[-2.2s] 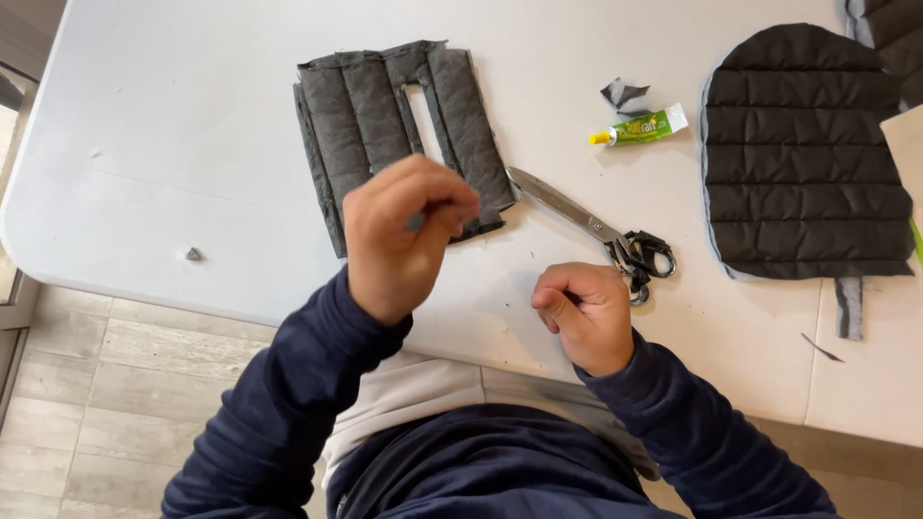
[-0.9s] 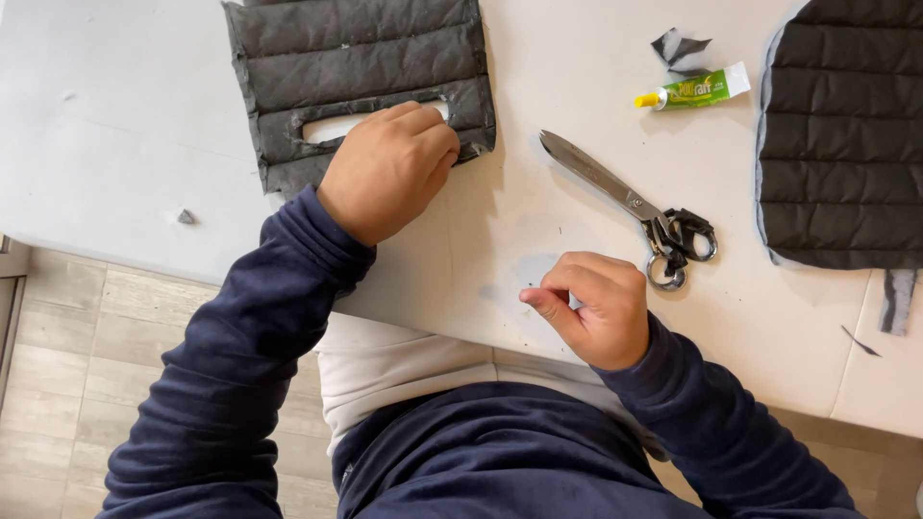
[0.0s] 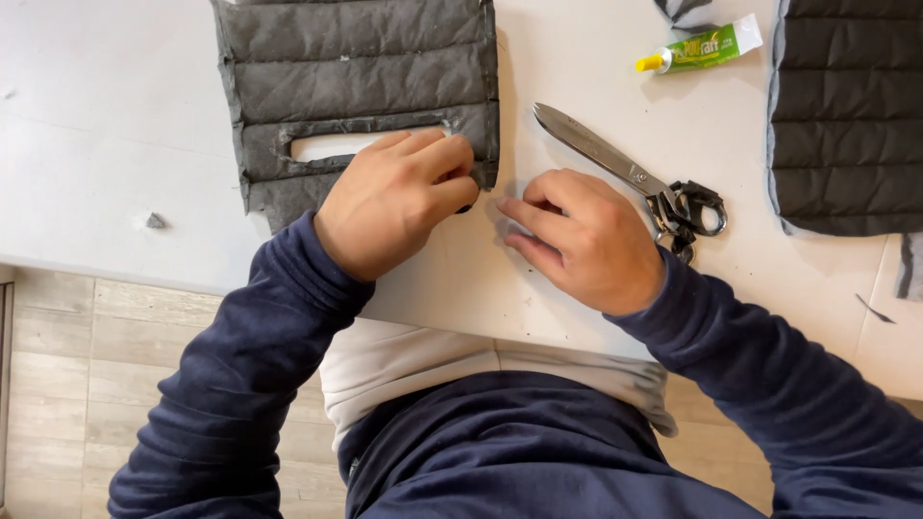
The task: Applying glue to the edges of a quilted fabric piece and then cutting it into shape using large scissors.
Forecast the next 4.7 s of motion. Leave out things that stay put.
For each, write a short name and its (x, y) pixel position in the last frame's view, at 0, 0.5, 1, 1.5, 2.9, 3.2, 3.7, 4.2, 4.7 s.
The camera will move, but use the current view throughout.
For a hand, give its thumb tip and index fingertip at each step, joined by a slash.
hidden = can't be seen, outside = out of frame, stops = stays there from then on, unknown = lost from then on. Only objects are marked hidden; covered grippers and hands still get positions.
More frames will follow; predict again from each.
dark quilted fabric piece with slot: (363, 89) (371, 99) (378, 99) (377, 96) (373, 106) (373, 113) (373, 123) (417, 137) (414, 146)
large metal scissors: (639, 179) (639, 179) (639, 179) (639, 179) (639, 174) (651, 180) (654, 236) (639, 257) (629, 246)
left hand: (458, 181)/(453, 196) (469, 175)/(446, 195) (436, 167)/(452, 188) (463, 174)/(460, 194) (466, 200)/(452, 204) (445, 182)/(457, 201) (437, 175)/(451, 196) (456, 195)/(466, 213) (466, 203)/(451, 230)
right hand: (500, 230)/(499, 203) (474, 229)/(479, 210) (477, 222)/(480, 206) (473, 235)/(476, 211) (668, 219)/(672, 187) (669, 254)/(669, 187) (681, 323)/(659, 267) (700, 336)/(679, 247) (704, 319)/(675, 229)

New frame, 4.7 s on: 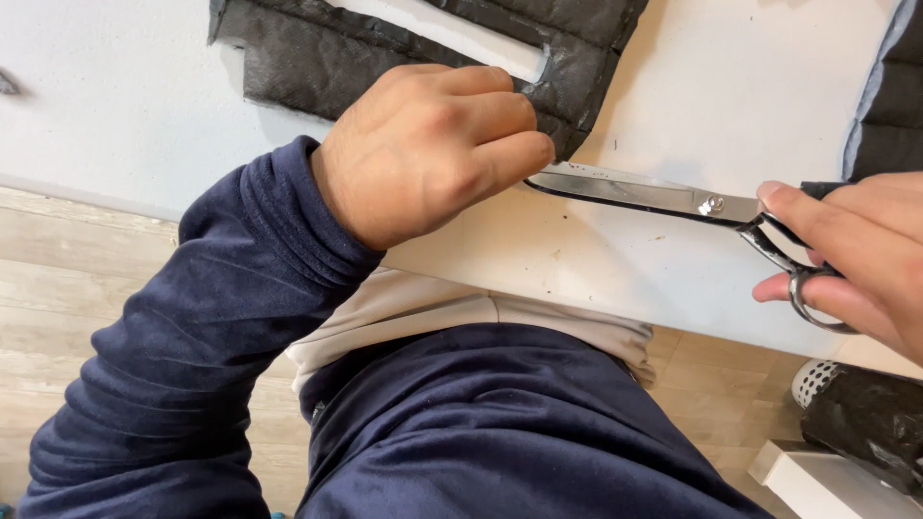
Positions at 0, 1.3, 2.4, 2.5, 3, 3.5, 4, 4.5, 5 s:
dark quilted fabric piece with slot: (483, 12) (510, 30) (499, 8) outside outside outside outside outside (568, 15)
large metal scissors: (695, 203) (688, 209) (751, 214) (770, 198) (803, 179) stops
left hand: (527, 122)/(500, 159) (527, 132)/(498, 160) (515, 144)/(512, 155) (524, 138)/(518, 153) (569, 143)/(593, 151) (584, 89)/(610, 109) (589, 150)/(598, 123) (529, 83)/(569, 84) (540, 128)/(562, 122)
right hand: (765, 300)/(765, 190) (749, 307)/(750, 199) (759, 284)/(798, 224) (787, 265)/(818, 216) (579, 241)/(578, 205) (565, 230)/(564, 197) (564, 233)/(567, 194) (575, 242)/(582, 204) (622, 304)/(629, 281)

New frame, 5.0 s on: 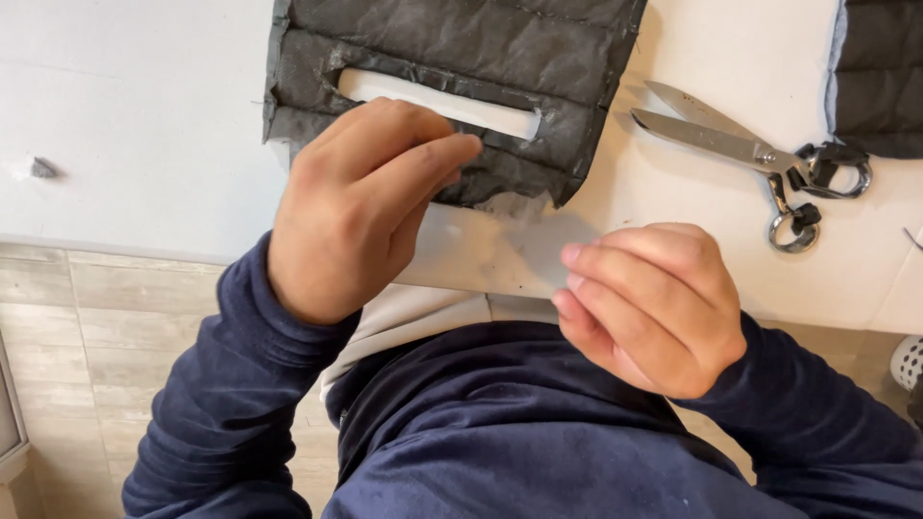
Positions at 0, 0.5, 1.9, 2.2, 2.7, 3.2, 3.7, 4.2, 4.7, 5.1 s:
dark quilted fabric piece with slot: (450, 50) (432, 56) (446, 67) (448, 65) (455, 69) (460, 64) (457, 68) outside (430, 80) (526, 91)
large metal scissors: (759, 154) (759, 154) (759, 154) (759, 154) (759, 154) (758, 157) (774, 164) (841, 179) (794, 256) (718, 331)
left hand: (449, 150)/(470, 142) (442, 173)/(454, 190) (462, 161)/(485, 166) (450, 142)/(473, 131) (462, 176)/(490, 170) (495, 181)/(458, 198) (476, 155)/(468, 164) (11, 21)/outside (488, 327)/(510, 302) (538, 294)/(531, 196)
right hand: (554, 300)/(565, 277) (478, 267)/(482, 220) (474, 267)/(480, 221) (469, 269)/(478, 222) (597, 265)/(603, 249) (781, 217)/(815, 155) (799, 242)/(808, 179) (766, 290)/(802, 256) (728, 381)/(737, 286) (685, 451)/(665, 353)

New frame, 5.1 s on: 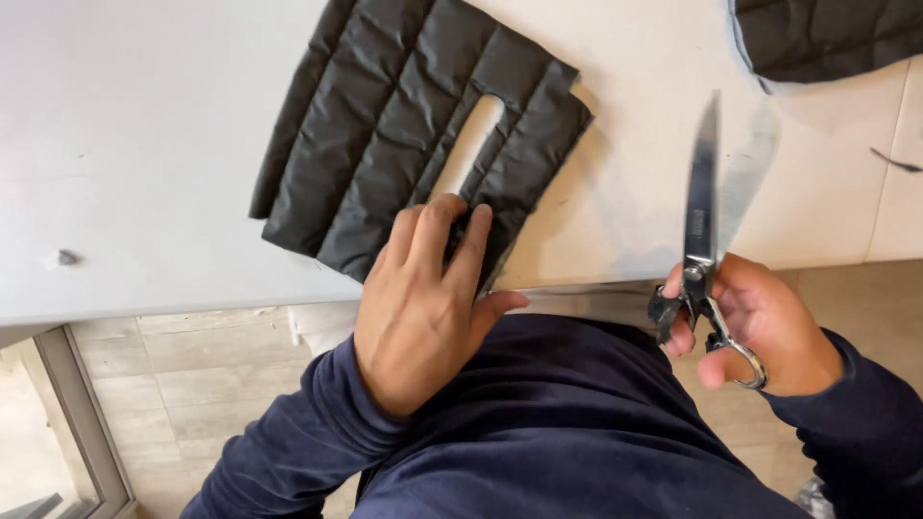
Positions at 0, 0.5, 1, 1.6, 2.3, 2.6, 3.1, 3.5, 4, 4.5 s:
dark quilted fabric piece with slot: (421, 141) (439, 101) (502, 95) (507, 104) (472, 113) (484, 112) stops
large metal scissors: (701, 259) (565, 335) (543, 342) (578, 311) (596, 306) (587, 299) (585, 286) stops
left hand: (519, 284)/(476, 208) (464, 218)/(440, 215) (537, 190)/(528, 196) (555, 186)/(548, 193) (508, 239)/(554, 152) (532, 252)/(565, 156) (539, 248)/(561, 154) (535, 250)/(560, 158) (531, 251)/(560, 158) (525, 253)/(560, 162)
right hand: (708, 379)/(672, 294) (539, 411)/(537, 374) (528, 417)/(512, 390) (569, 381)/(558, 371) (591, 378)/(576, 374) (580, 374)/(564, 371) (571, 356)/(553, 355) (565, 358)/(554, 356) (565, 353)/(557, 353) (573, 353)/(560, 357)

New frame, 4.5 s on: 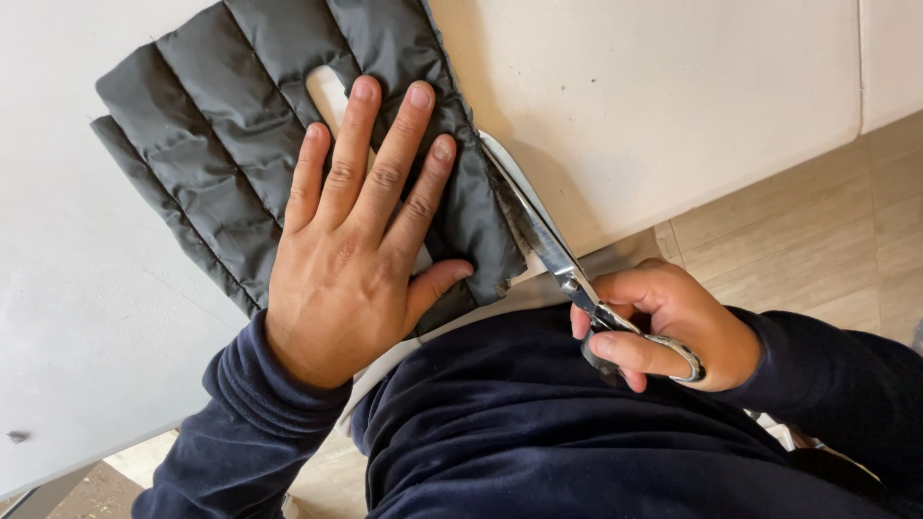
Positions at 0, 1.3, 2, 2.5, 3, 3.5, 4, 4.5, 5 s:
large metal scissors: (562, 268) (565, 261) (555, 265) (546, 259) (540, 263) (541, 261) (534, 256) (544, 262) (528, 254)
right hand: (593, 338)/(582, 342) (604, 337)/(577, 344) (596, 339)/(565, 345) (573, 333)/(550, 336) (566, 332)/(549, 339) (568, 331)/(552, 339) (566, 330)/(544, 334) (582, 335)/(557, 342) (553, 330)/(533, 330)

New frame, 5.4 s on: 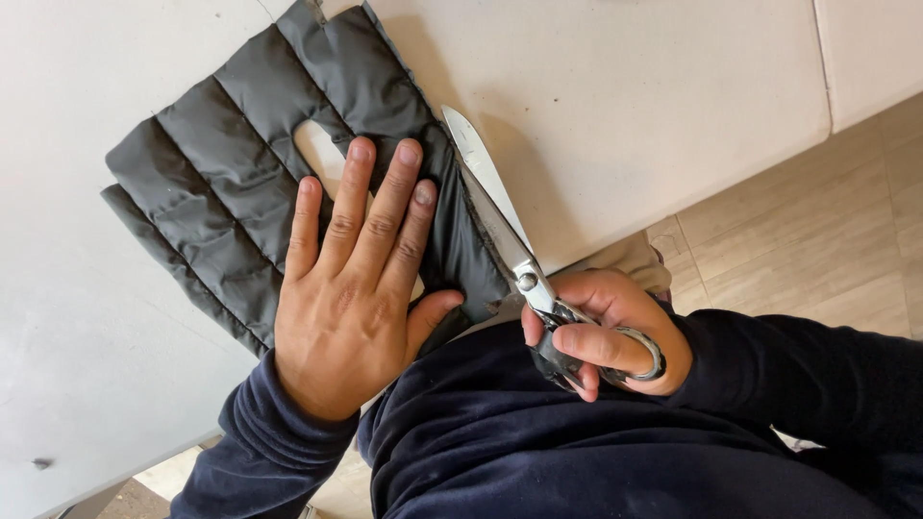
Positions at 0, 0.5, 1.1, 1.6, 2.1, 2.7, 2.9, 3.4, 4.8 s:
left hand: (471, 293)/(433, 183) (473, 292)/(433, 184) (473, 293)/(434, 186) (472, 294)/(433, 191) (470, 298)/(433, 200) (468, 302)/(436, 203) (467, 301)/(434, 201) (469, 306)/(437, 203) (402, 156)/(394, 178)
right hand: (552, 333)/(533, 343) (554, 339)/(538, 342) (553, 339)/(543, 341) (567, 346)/(554, 351) (557, 334)/(538, 340) (544, 327)/(533, 324) (544, 328)/(534, 326) (547, 329)/(543, 329) (541, 328)/(531, 313)

